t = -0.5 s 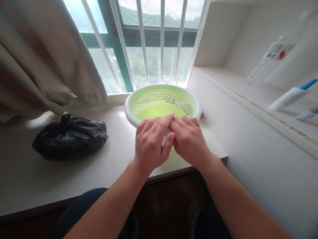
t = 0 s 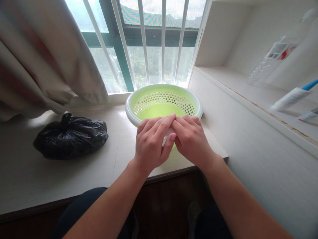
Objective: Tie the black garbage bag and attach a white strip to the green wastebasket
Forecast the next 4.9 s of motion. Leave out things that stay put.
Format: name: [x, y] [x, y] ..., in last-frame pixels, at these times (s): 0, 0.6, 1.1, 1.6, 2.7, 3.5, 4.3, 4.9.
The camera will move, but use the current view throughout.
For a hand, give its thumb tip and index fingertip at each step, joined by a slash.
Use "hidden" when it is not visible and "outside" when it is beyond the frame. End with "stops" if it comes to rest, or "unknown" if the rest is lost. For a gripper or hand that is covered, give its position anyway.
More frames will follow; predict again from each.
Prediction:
white strip: [169, 133] [172, 131] [174, 131] [174, 133] [175, 135] [176, 134] [177, 133] [179, 134]
left hand: [174, 133]/[178, 116] [173, 134]/[180, 117] [174, 134]/[179, 117] [168, 135]/[175, 120] [161, 134]/[170, 126] [164, 135]/[172, 125] [163, 134]/[171, 123] [161, 135]/[170, 123]
right hand: [171, 130]/[166, 126] [172, 130]/[168, 126] [172, 129]/[167, 125] [173, 130]/[168, 127] [176, 130]/[172, 129] [177, 131]/[172, 128] stops

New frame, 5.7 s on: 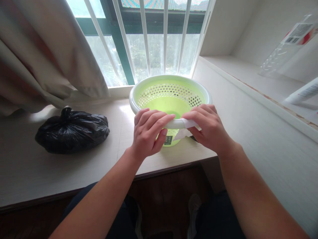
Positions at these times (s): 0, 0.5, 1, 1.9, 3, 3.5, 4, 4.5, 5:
green plastic wastebasket: [170, 105] [172, 105] [174, 105] [176, 105] [179, 106] stops
white strip: [187, 127] [187, 127] [187, 128] [184, 129] [178, 129] [177, 129] [178, 128] [181, 128] [183, 128]
left hand: [165, 129]/[175, 117] [167, 129]/[176, 118] [169, 128]/[176, 118] [167, 128]/[173, 117] [162, 120]/[172, 114] [176, 129]/[182, 111] [172, 127]/[179, 111] [171, 127]/[180, 112] [171, 127]/[181, 113]
right hand: [187, 122]/[183, 122] [188, 122]/[183, 122] [188, 122]/[183, 121] [188, 125]/[181, 123] [181, 125]/[174, 121] [179, 124]/[173, 119] [180, 124]/[175, 120] [183, 124]/[178, 121] [186, 124]/[179, 121]

